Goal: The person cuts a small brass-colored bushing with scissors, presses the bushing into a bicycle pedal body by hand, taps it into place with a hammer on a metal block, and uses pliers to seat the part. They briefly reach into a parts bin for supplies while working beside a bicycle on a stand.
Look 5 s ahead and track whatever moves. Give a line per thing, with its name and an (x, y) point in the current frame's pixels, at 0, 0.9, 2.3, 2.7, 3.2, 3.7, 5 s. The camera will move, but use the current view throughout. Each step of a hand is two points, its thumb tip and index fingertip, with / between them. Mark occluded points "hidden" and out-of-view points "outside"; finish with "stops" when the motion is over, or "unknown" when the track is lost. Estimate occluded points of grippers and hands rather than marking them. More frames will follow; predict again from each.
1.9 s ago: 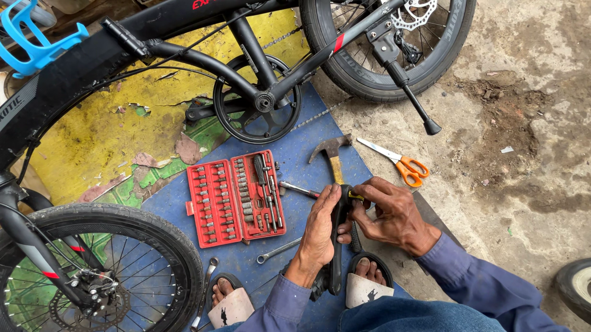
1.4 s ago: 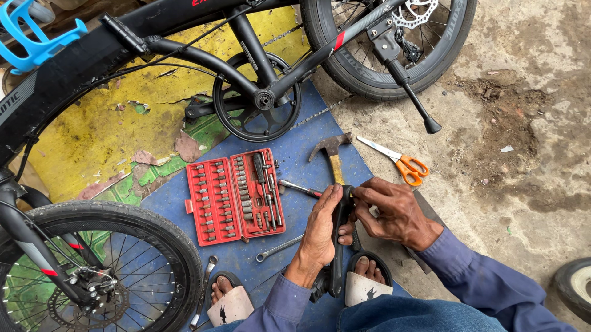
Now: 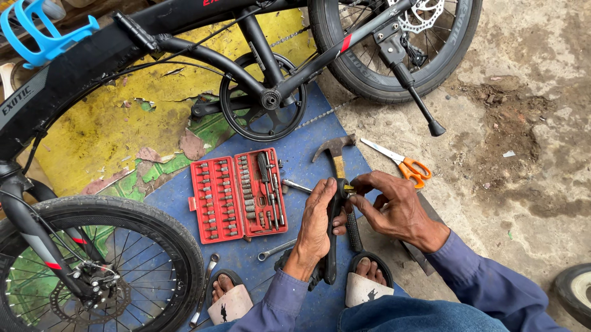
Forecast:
black crank arm with pedal: (332, 236) (327, 227) (322, 224) (332, 231) (329, 231) (331, 233) (323, 239)
small brass-colored bushing: (348, 188) (337, 189) (327, 199) (329, 196) (331, 197) (331, 199) (326, 204)
left hand: (330, 181)/(339, 192) (317, 186)/(328, 189) (304, 197)/(324, 195) (309, 190)/(329, 195) (312, 190)/(331, 193) (313, 189)/(333, 196) (309, 191)/(329, 209)
right hand: (354, 199)/(353, 183) (339, 197)/(345, 188) (327, 210)/(331, 203) (335, 209)/(333, 195) (336, 206)/(333, 194) (339, 200)/(340, 202) (343, 192)/(336, 189)

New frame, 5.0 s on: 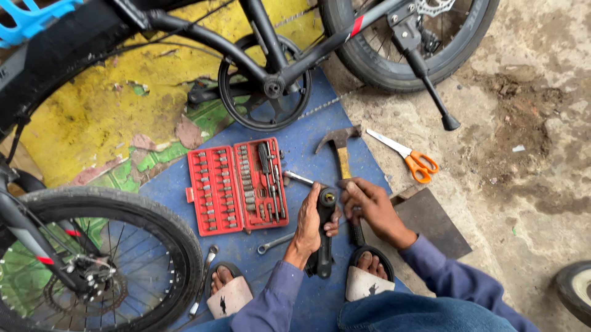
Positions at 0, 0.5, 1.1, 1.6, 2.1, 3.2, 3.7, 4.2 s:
black crank arm with pedal: (325, 233) (321, 232) (375, 239) (381, 239) (384, 239) (386, 237) (386, 242) (326, 230)
claw hammer with yellow and black handle: (345, 172) (354, 170) (455, 240) (443, 263) (442, 262) (448, 261) (453, 254) (366, 166)
small brass-colored bushing: (329, 197) (327, 196) (397, 215) hidden hidden hidden hidden (330, 195)
left hand: (312, 184)/(332, 203) (314, 183)/(331, 201) (395, 194)/(390, 229) (392, 192)/(385, 230) (394, 192)/(386, 232) (395, 193)/(390, 231) (395, 196)/(390, 232) (313, 173)/(341, 205)
right hand: (347, 185)/(339, 182) (343, 181)/(352, 164) (436, 251)/(436, 241) (442, 285)/(443, 279) (440, 282)/(441, 274) (451, 282)/(451, 278) (452, 272)/(455, 265) (368, 180)/(374, 163)

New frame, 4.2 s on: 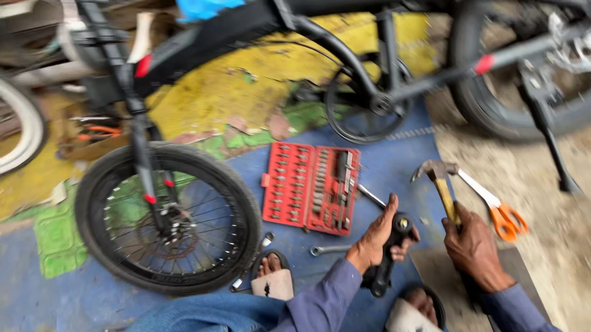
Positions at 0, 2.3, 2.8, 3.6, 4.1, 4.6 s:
black crank arm with pedal: (389, 255) hidden (331, 126) (362, 148) (301, 167) (325, 189)
claw hammer with yellow and black handle: (449, 205) (416, 190) stops
orange-handled needle-nose pliers: (98, 131) hidden (244, 80) (383, 180) (405, 198) (431, 181)
small brass-colored bushing: (403, 222) hidden hidden hidden (274, 106) (323, 135)
left hand: (391, 195)/(412, 235) (68, 146)/(70, 148) (216, 131)/(225, 131) (295, 114)/(317, 130) (255, 104)/(298, 118) (294, 125)/(337, 149)

